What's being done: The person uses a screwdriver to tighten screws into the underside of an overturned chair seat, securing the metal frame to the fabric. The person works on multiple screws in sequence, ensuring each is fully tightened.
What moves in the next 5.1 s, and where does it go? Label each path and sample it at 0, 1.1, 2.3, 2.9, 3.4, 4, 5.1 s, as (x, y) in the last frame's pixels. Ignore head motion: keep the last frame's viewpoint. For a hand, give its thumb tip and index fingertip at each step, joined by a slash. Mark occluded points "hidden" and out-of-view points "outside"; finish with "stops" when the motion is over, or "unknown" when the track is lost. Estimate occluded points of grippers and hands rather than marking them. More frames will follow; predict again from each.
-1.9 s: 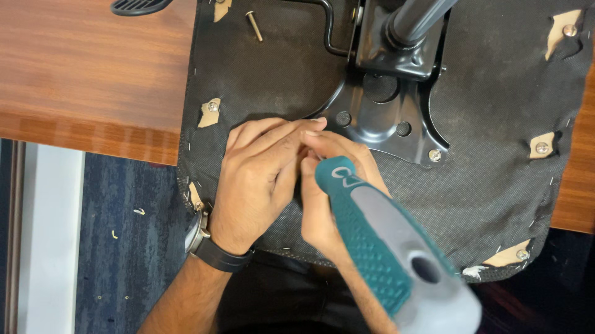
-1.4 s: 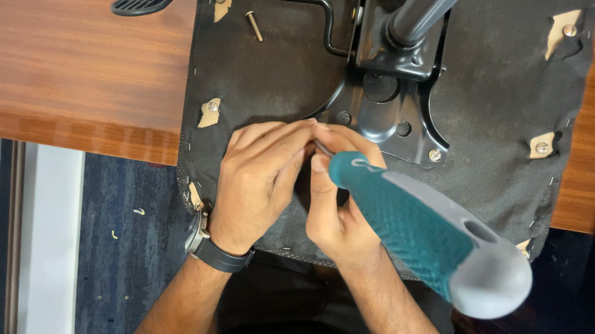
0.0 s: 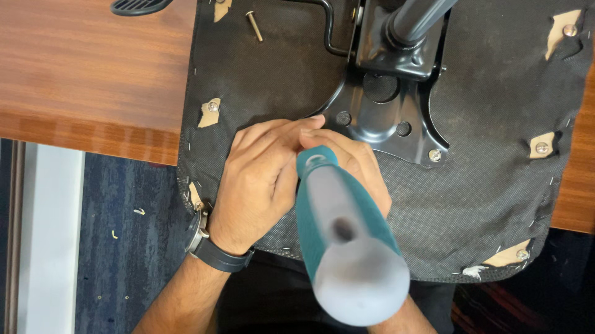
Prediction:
teal and grey screwdriver: (338, 212) (357, 222) (297, 197) (292, 200) (324, 223) (315, 225) (278, 204)
left hand: (303, 149)/(313, 133) (304, 152)/(313, 128) (317, 167)/(317, 128) (316, 166)/(313, 126) (310, 157)/(312, 120) (316, 156)/(319, 129) (314, 164)/(314, 127)
right hand: (296, 159)/(303, 130) (292, 146)/(302, 135) (294, 168)/(304, 143) (292, 159)/(311, 142) (285, 154)/(297, 138) (292, 162)/(307, 144) (290, 158)/(304, 141)

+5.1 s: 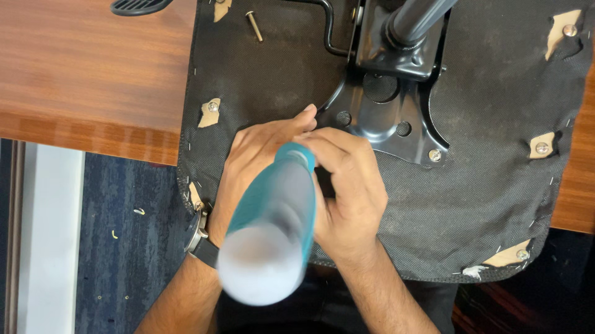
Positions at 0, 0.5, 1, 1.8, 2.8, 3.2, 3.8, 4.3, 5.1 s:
teal and grey screwdriver: (276, 204) (278, 205) (289, 190) (316, 207) (294, 201) (270, 206) (279, 203) (295, 209) (375, 206)
left hand: (312, 164)/(312, 128) (313, 165)/(317, 119) (311, 173)/(315, 128) (312, 162)/(318, 128) (321, 167)/(321, 137) (308, 171)/(311, 147) (312, 161)/(316, 127) (312, 161)/(315, 119) (308, 150)/(315, 126)
right hand: (288, 159)/(302, 141) (289, 160)/(298, 140) (287, 160)/(304, 140) (290, 158)/(307, 134) (289, 174)/(298, 140) (287, 167)/(298, 140) (280, 183)/(296, 149) (285, 170)/(298, 144) (306, 153)/(320, 146)

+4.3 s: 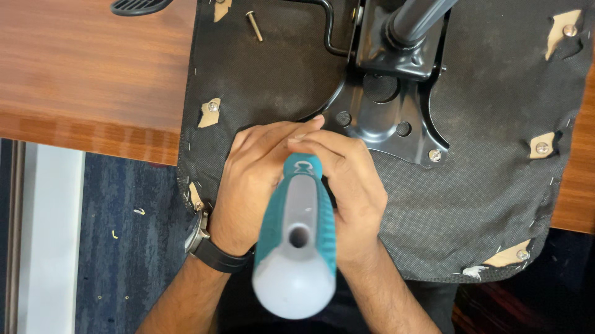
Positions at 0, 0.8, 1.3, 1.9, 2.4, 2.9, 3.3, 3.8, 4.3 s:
teal and grey screwdriver: (297, 212) (377, 208) (381, 219) (320, 222) (328, 211) (349, 209) (344, 192) (336, 225) (337, 203)
left hand: (314, 163)/(317, 121) (310, 152)/(317, 129) (308, 153)/(314, 123) (308, 154)/(314, 126) (309, 154)/(311, 122) (307, 154)/(314, 130) stops
right hand: (287, 173)/(300, 147) (308, 155)/(321, 148) (310, 157)/(326, 146) (291, 161)/(312, 144) (292, 165)/(307, 147) (295, 155)/(312, 152) (305, 165)/(312, 145) (291, 154)/(318, 159) (292, 164)/(296, 144)

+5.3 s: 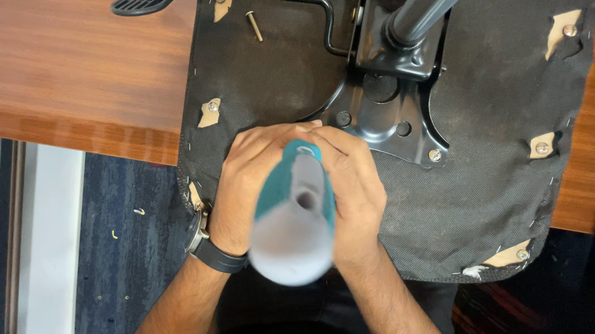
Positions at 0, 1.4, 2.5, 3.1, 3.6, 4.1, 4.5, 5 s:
teal and grey screwdriver: (296, 191) (312, 208) (340, 204) (430, 241) (400, 200) (386, 206) (367, 209) (380, 208)
left hand: (310, 173)/(310, 140) (310, 152)/(314, 120) (300, 149)/(312, 139) (330, 157)/(328, 126) (368, 142)/(389, 97) (377, 142)/(380, 99) (390, 146)/(382, 103) (373, 139)/(388, 109)
right hand: (297, 171)/(309, 140) (294, 160)/(308, 148) (296, 162)/(306, 140) (355, 173)/(409, 171) (364, 190)/(416, 179) (363, 232)/(407, 209) (320, 249)/(393, 225) (330, 236)/(401, 219)

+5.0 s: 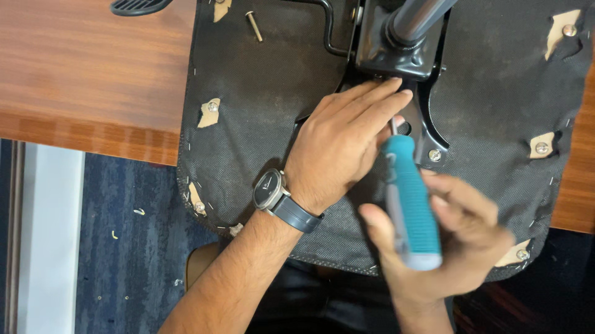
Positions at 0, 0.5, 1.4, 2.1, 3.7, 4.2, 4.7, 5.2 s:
teal and grey screwdriver: (405, 181) (395, 181) (383, 176) (407, 185) (423, 182) stops
left hand: (390, 121)/(406, 90) (384, 130)/(402, 95) (395, 127)/(410, 91) (396, 138)/(402, 91) stops
right hand: (354, 212)/(427, 190) (343, 212)/(410, 177) (346, 208)/(394, 183) (369, 205)/(396, 164) (383, 196)/(412, 155) (385, 196)/(413, 156) (385, 192)/(412, 154) (388, 203)/(414, 174)

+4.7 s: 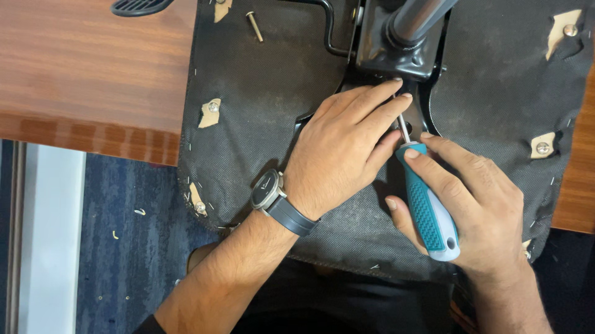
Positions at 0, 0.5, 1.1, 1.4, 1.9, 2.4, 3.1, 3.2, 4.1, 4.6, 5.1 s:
teal and grey screwdriver: (423, 182) (421, 182) (402, 177) (403, 181) (379, 179) (380, 195) (398, 191) (397, 190) (419, 140) (416, 140) (528, 196)
black chair seat with metal frame: (381, 107) (381, 107) (381, 107) (381, 107) (385, 110) (378, 116) (380, 115) (382, 114) (349, 74) (359, 66) (355, 56)
left hand: (400, 136)/(403, 98) (397, 134)/(404, 97) (388, 134)/(410, 86) (390, 131)/(408, 85) (394, 132)/(405, 93) (381, 143)/(395, 102) (378, 152)/(395, 98) (378, 149)/(397, 100) (383, 120)/(372, 55) (388, 108)/(383, 42) (398, 111)/(417, 87)
right hand: (385, 191)/(412, 154) (388, 203)/(414, 174) (363, 211)/(410, 176) (360, 210)/(419, 175) (350, 206)/(390, 168) (337, 208)/(386, 177) (364, 214)/(387, 181) (361, 214)/(386, 181) (387, 168)/(413, 124) (386, 166)/(420, 115) (529, 223)/(565, 191)

